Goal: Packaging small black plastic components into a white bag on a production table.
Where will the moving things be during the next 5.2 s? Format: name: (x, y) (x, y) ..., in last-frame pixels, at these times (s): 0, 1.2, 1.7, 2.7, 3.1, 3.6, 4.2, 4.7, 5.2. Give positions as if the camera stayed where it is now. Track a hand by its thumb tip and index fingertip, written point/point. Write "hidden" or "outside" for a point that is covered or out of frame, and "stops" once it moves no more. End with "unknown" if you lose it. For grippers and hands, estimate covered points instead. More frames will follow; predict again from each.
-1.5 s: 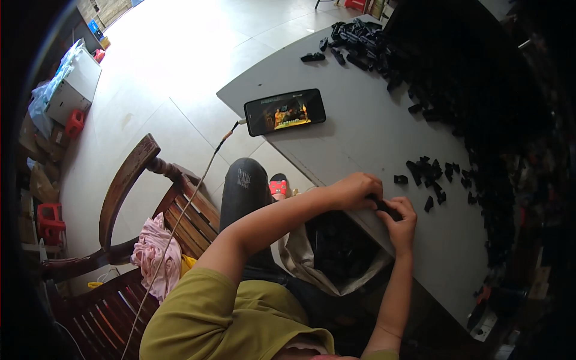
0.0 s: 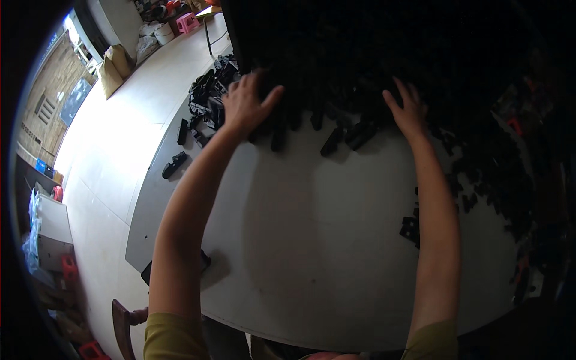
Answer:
white woven bag: (279, 349) (279, 349) (279, 349) (279, 349) (279, 349) (315, 338) (320, 343) (322, 339) (327, 350)
heap of black plastic parts: (315, 103) (344, 171) (340, 230) (343, 258) (340, 263) stops
left hand: (281, 90)/(261, 71) (356, 126)/(348, 101) (340, 198)/(345, 166) (360, 342)/(380, 329) (252, 325)/(254, 317) (274, 306)/(266, 291) (272, 333)/(259, 318) (279, 328)/(279, 323) (272, 334)/(276, 323)
right hand: (383, 93)/(396, 79) (362, 121)/(376, 106) (349, 197)/(365, 172) (423, 266)/(427, 244) (405, 324)/(408, 314) (363, 332)/(389, 306) (378, 334)/(403, 308) (378, 338)/(381, 326) (388, 356)/(392, 341)

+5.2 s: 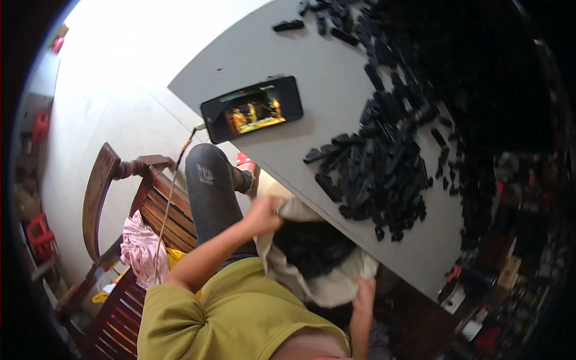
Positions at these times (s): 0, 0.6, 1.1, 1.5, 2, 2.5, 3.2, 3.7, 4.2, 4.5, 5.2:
long black plastic part: (356, 212) (356, 212) (355, 212) (360, 219) (344, 226) (345, 242) hidden hidden hidden hidden hidden
small black plastic clip: (380, 233) (380, 233) (376, 227) (387, 239) (358, 240) hidden hidden hidden hidden hidden hidden
small black plastic clip: hidden (401, 237) (401, 237) (401, 237) (401, 237) (399, 239) (374, 246) hidden hidden hidden hidden
long black plastic part: (328, 187) (328, 187) (328, 187) (328, 187) (328, 187) (328, 187) (328, 187) (328, 187) (322, 194) (346, 201) (350, 221)
small black plastic clip: hidden hidden hidden hidden hidden hidden hidden hidden (401, 226) (387, 234) (361, 232)
left hand: (279, 215)/(285, 206) (282, 203)/(287, 189) (335, 222)/(347, 214) (347, 220)/(360, 214) (330, 221)/(341, 213) (340, 232)/(356, 224) (344, 226)/(356, 217) (335, 231)/(349, 225) (308, 196)/(319, 188) (331, 222)/(348, 214) (334, 220)/(345, 211)
right hand: (352, 276)/(356, 264) (314, 271)/(322, 261) (370, 227)/(380, 222) (381, 238)/(386, 226) (346, 235)/(355, 227) (382, 235)/(389, 227) (360, 236)/(369, 227) (356, 233)/(364, 224) (399, 229)/(406, 222) (382, 236)/(386, 223) (353, 233)/(361, 223)

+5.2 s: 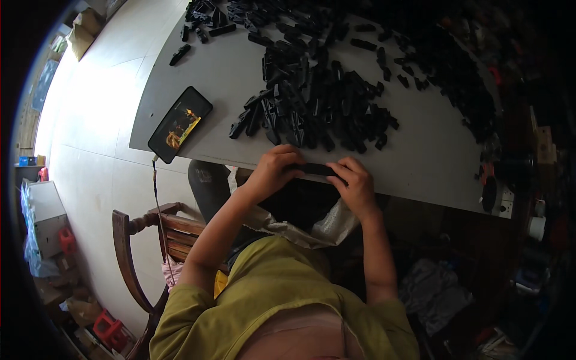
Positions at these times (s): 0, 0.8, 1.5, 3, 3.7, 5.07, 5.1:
long black plastic part: hidden hidden hidden (346, 174) (331, 172) hidden hidden
small black plastic clip: hidden hidden hidden (384, 150) (355, 182) hidden hidden
long black plastic part: hidden hidden hidden (351, 143) (351, 143) (332, 169) (332, 168)
small black plastic clip: hidden hidden hidden (365, 150) (365, 150) (359, 175) (359, 175)
left hand: (299, 175)/(303, 161) (306, 179)/(314, 164) (304, 172)/(306, 158) (338, 178)/(346, 169) (321, 177)/(326, 166) (324, 173)/(328, 163) (325, 174)/(328, 164)
right hand: (328, 178)/(329, 164) (346, 164)/(347, 155) (357, 154)/(363, 144) (374, 154)/(383, 144) (342, 184)/(348, 171) (349, 175)/(352, 163) (350, 176)/(353, 164)

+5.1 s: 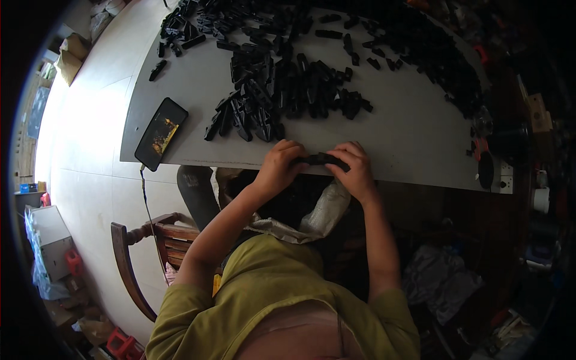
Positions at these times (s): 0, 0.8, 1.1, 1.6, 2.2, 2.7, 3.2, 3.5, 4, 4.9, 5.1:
long black plastic part: (309, 159) (304, 173) hidden hidden hidden hidden hidden hidden hidden hidden hidden
long black plastic part: hidden (277, 130) (277, 130) (271, 127) (299, 157) (298, 160) hidden hidden hidden hidden hidden
small black plastic clip: hidden hidden (349, 111) (354, 116) (346, 125) (321, 160) hidden hidden hidden hidden hidden
long black plastic part: hidden hidden hidden hidden hidden hidden hidden (263, 133) (284, 156) (290, 157) (290, 157)
small black plastic clip: hidden hidden hidden hidden hidden (345, 125) (342, 125) (349, 128) (331, 142) (312, 156) (312, 158)
left hand: (302, 166)/(304, 155) (297, 177)/(301, 166) (278, 140)/(271, 123) (263, 134)/(260, 123) (287, 167)/(292, 154) (286, 167)/(289, 155) (260, 165)/(270, 153) (258, 150)/(266, 139) (284, 164)/(283, 151) stops
right hand: (329, 165)/(329, 152) (320, 158)/(322, 143) (345, 115)/(352, 101) (350, 115)/(353, 105) (345, 129)/(349, 115) (315, 164)/(311, 150) (338, 140)/(340, 128) (350, 131)/(353, 122) (336, 144)/(336, 130) (308, 163)/(308, 149) (303, 162)/(302, 149)

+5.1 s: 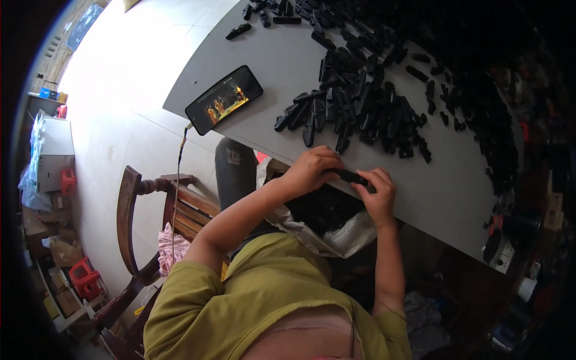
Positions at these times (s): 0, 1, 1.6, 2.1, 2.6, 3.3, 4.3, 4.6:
long black plastic part: (309, 132) (308, 133) (307, 141) (328, 171) (333, 172) (334, 180) hidden hidden
small black plastic clip: hidden (399, 158) (411, 175) (351, 176) (359, 182) hidden hidden hidden
long black plastic part: (343, 140) (343, 140) (343, 140) (343, 140) (343, 140) (343, 140) (337, 168) (339, 171)
small black plastic clip: hidden hidden hidden (426, 155) (426, 155) (426, 155) (362, 179) (364, 183)
left hand: (335, 178)/(340, 167) (312, 150)/(309, 135) (306, 162)/(307, 153) (326, 177)/(333, 166) (324, 178)/(331, 167) (328, 187)/(336, 177) (326, 172)/(335, 161) (326, 174)/(335, 164)
right hand: (354, 184)/(360, 172) (399, 157)/(403, 148) (409, 173)/(414, 164) (348, 177)/(353, 161) (350, 187)/(355, 172) (362, 179)/(364, 165) (355, 177)/(362, 166) (351, 183)/(356, 170)

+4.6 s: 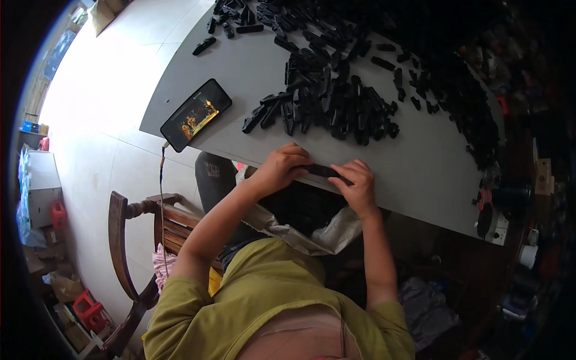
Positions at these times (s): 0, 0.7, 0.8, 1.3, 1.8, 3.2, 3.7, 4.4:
long black plastic part: hidden (289, 127) (286, 124) (310, 167) (312, 173) hidden hidden hidden
small black plastic clip: hidden (391, 139) (399, 143) (330, 169) (332, 177) hidden hidden hidden
long black plastic part: hidden hidden hidden hidden hidden (315, 162) (315, 164) (269, 188)
small black plastic clip: hidden hidden hidden hidden hidden (376, 154) (343, 171) hidden
left hand: (304, 174)/(311, 163) (290, 136)/(288, 120) (286, 141)/(284, 125) (309, 172)/(314, 159) (306, 180)/(311, 169) (308, 168)/(312, 157) (307, 169)/(311, 157) (265, 192)/(270, 179)
right hand: (330, 180)/(333, 166) (391, 139)/(395, 129) (397, 145)/(402, 137) (330, 170)/(332, 159) (322, 175)/(324, 165) (370, 155)/(376, 147) (333, 172)/(335, 158) (282, 214)/(282, 209)

